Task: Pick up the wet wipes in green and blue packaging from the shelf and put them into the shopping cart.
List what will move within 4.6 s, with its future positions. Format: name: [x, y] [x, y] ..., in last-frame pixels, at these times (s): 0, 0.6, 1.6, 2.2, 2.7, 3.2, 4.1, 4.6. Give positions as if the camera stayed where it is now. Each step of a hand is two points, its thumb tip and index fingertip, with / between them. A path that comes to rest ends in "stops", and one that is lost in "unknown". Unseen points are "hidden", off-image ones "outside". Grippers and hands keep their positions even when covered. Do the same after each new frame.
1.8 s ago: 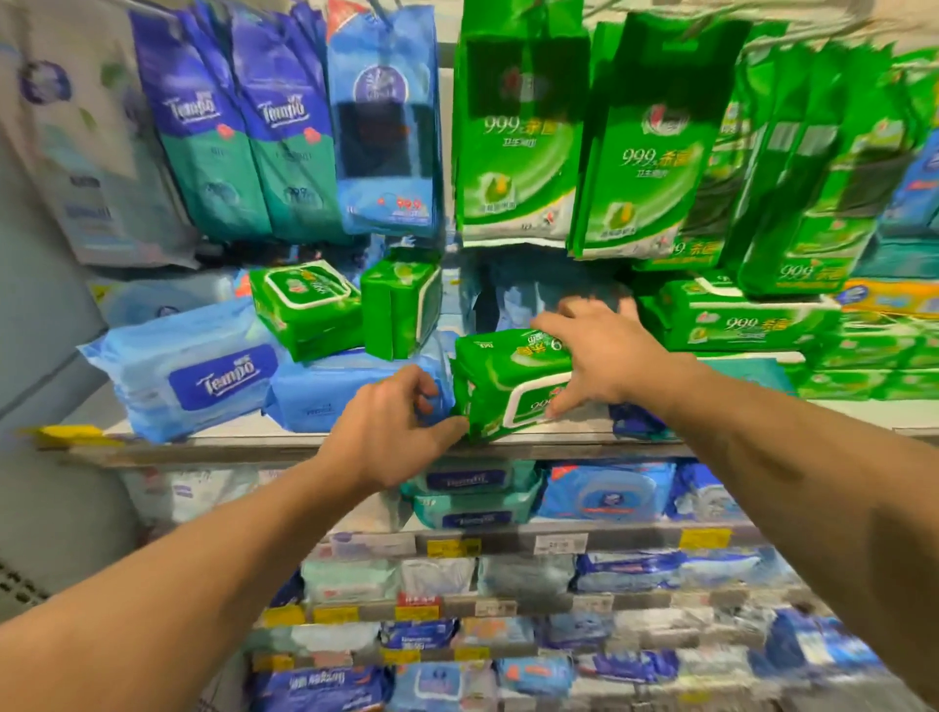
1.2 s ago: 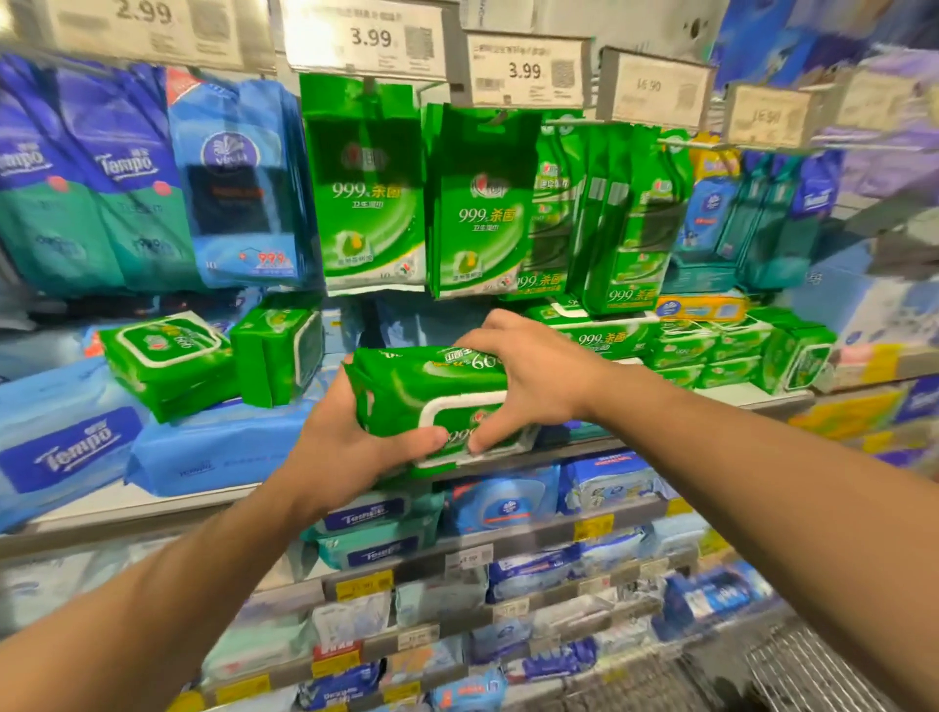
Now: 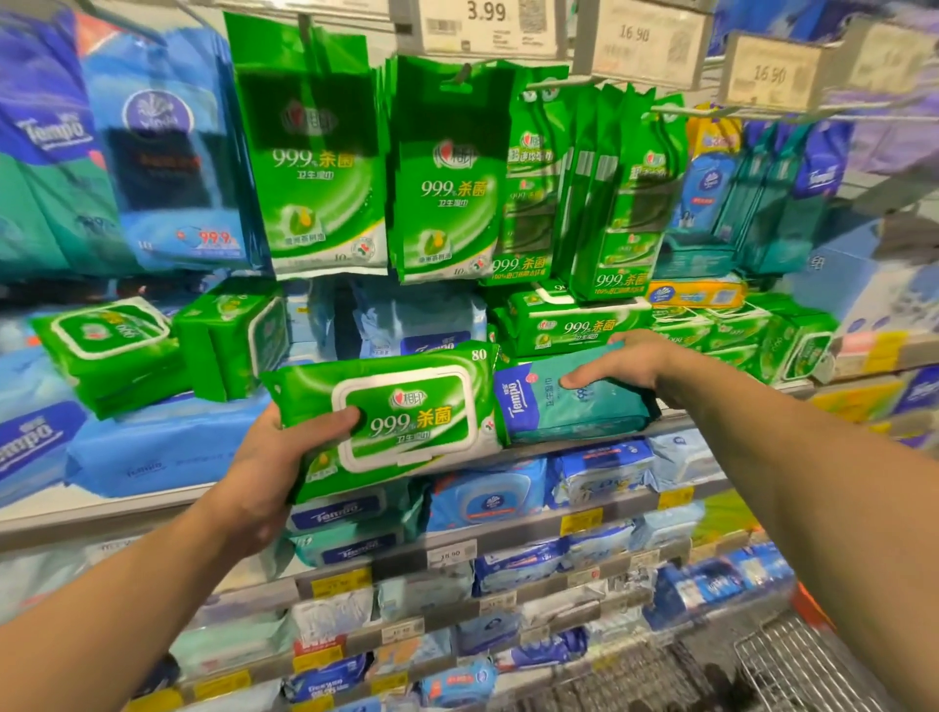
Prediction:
large green wet wipes pack: [386, 418] [407, 420] outside outside outside [816, 700] [826, 693] [802, 667]
blue and teal Tempo wipes pack: [572, 396] [660, 399] outside outside outside outside outside outside
left hand: [366, 433]/[369, 397] [375, 427]/[377, 385] outside outside [930, 635]/outside [811, 671]/[792, 679] outside [830, 709]/[829, 652]
right hand: [561, 385]/[605, 346] [675, 409]/[671, 416] unknown

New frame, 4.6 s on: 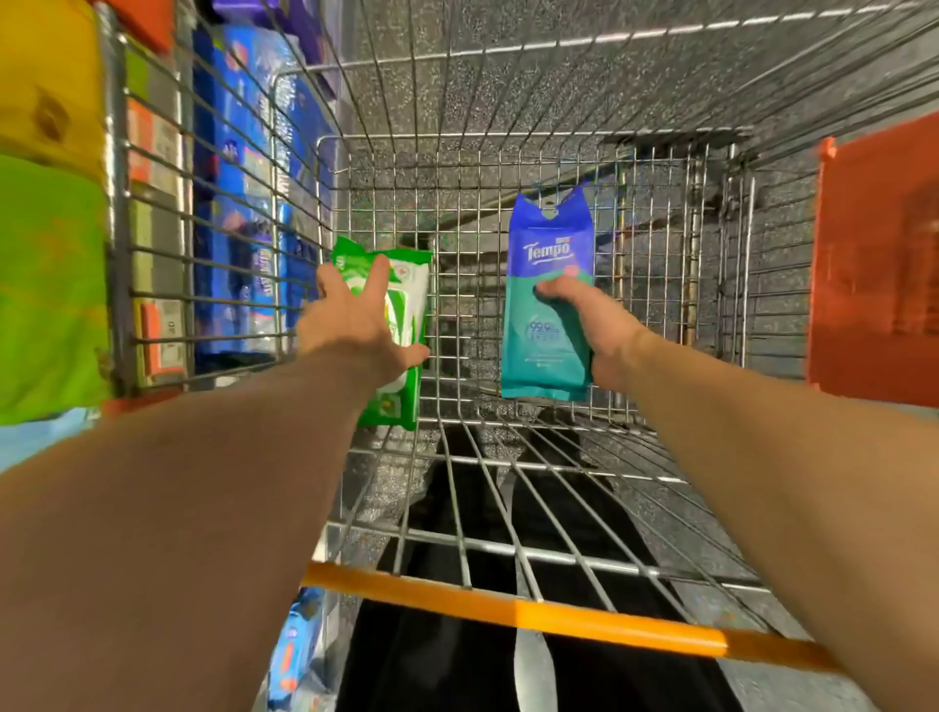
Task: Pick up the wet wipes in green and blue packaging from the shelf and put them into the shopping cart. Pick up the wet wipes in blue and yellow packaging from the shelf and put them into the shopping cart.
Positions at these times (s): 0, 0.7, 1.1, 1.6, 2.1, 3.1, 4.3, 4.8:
large green wet wipes pack: [381, 335] [375, 339] [369, 363] stops
blue and teal Tempo wipes pack: [547, 298] [462, 334] [467, 375] stops
left hand: [438, 348]/[382, 254] [422, 327]/[379, 261] [416, 197]/[361, 255] unknown
right hand: [533, 292]/[530, 309] [458, 362]/[483, 335] [444, 142]/[529, 171] unknown

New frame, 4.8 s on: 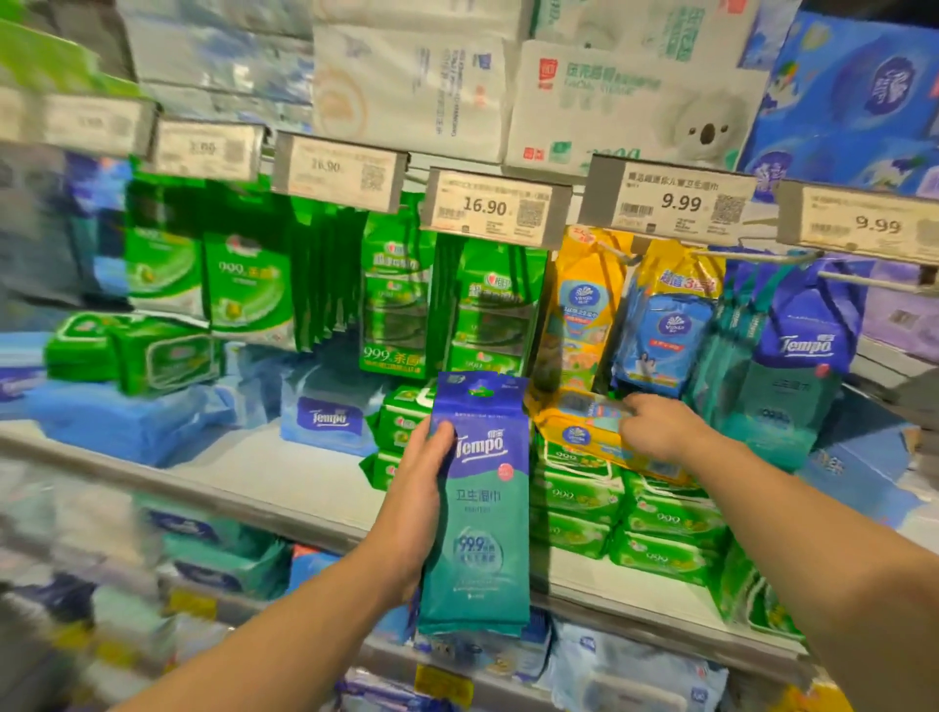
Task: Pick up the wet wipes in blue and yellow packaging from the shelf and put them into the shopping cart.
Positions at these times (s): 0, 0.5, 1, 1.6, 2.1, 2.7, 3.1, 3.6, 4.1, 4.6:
blue and teal Tempo wipes pack: [477, 506] [493, 484] [501, 496] [575, 597] outside outside outside outside outside outside
yellow wet wipes pack: [602, 433] [602, 460] [604, 485] [721, 675] outside hidden hidden outside outside outside
left hand: [452, 428]/[468, 424] [459, 408]/[484, 431] [471, 424]/[521, 456] [565, 508]/[611, 561] outside outside outside outside outside outside
right hand: [629, 423]/[630, 410] [585, 417]/[624, 434] [597, 435]/[587, 464] [794, 645]/[717, 632] outside unknown

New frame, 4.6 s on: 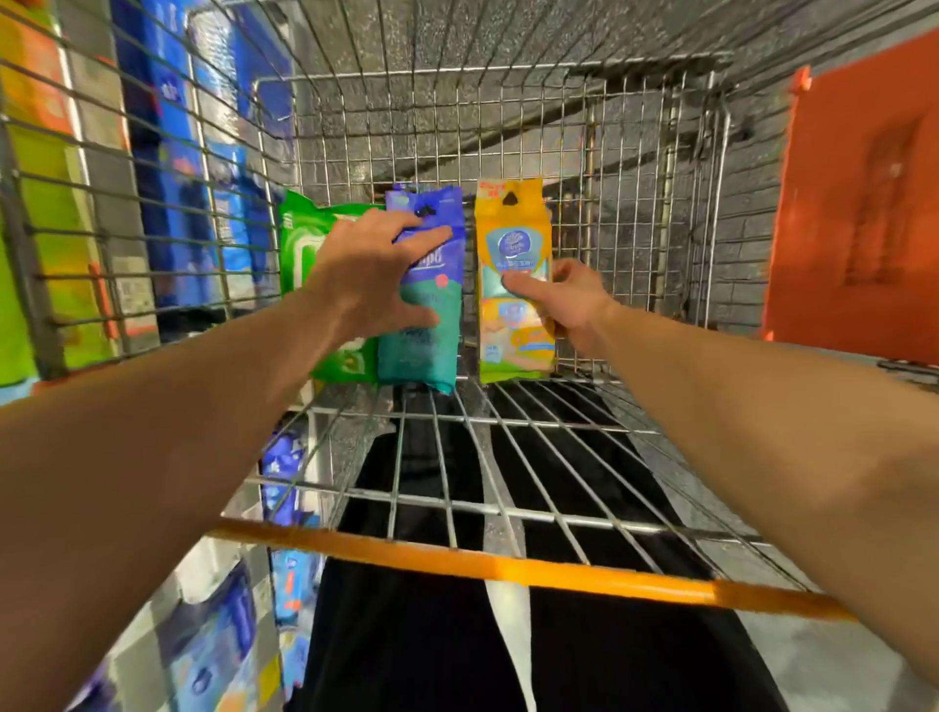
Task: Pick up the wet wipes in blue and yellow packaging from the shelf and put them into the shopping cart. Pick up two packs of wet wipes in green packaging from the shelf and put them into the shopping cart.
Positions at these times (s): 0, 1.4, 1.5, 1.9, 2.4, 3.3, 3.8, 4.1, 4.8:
blue and teal Tempo wipes pack: [423, 291] [416, 312] stops
yellow wet wipes pack: [515, 282] [500, 295] stops

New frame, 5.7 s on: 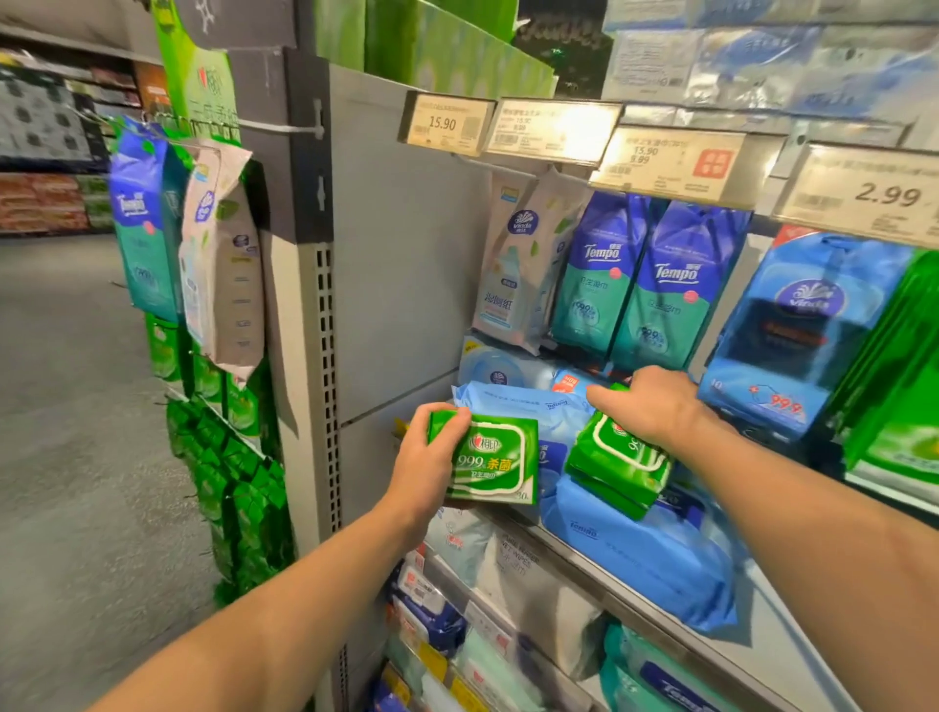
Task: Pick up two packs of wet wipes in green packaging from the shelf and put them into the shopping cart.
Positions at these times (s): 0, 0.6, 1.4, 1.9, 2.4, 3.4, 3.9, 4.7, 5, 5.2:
small green wet wipes pack: [484, 458] [516, 465] outside hidden hidden hidden hidden hidden hidden hidden
small green wet wipes pack: [621, 460] [640, 474] outside hidden hidden hidden hidden hidden hidden hidden
left hand: [468, 411]/[467, 416] [477, 408]/[494, 416] outside unknown
right hand: [586, 390]/[627, 417] [724, 429]/[669, 453] unknown

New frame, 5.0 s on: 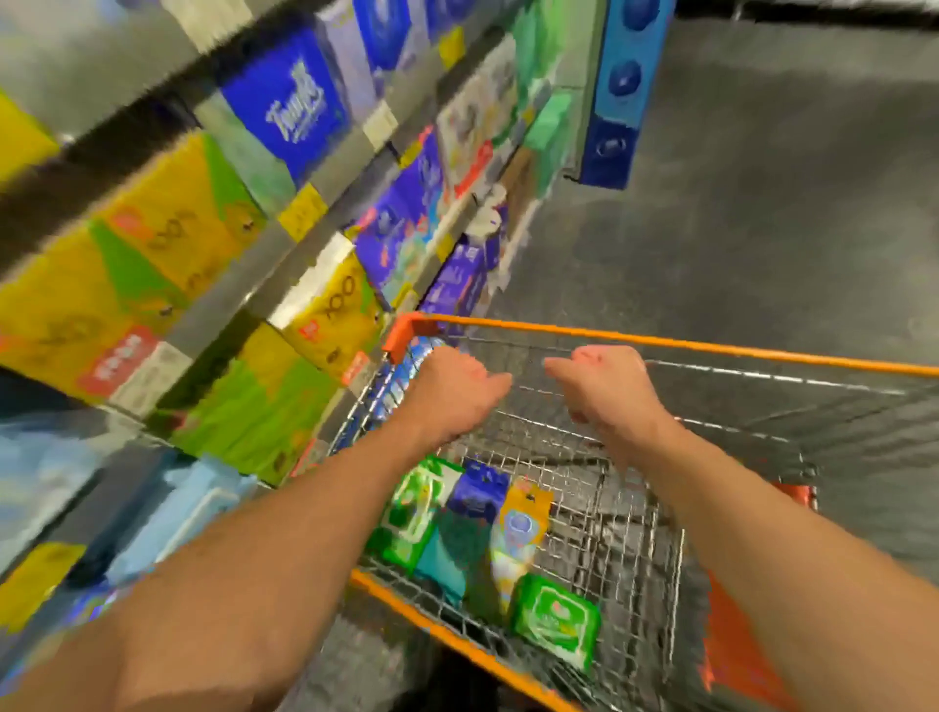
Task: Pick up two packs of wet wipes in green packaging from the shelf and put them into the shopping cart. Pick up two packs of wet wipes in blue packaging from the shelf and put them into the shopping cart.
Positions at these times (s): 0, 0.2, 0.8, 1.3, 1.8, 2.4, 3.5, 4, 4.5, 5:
left hand: [497, 448]/[485, 422] [402, 335]/[385, 382] unknown
right hand: [547, 365]/[585, 380] [457, 300]/[498, 309] unknown

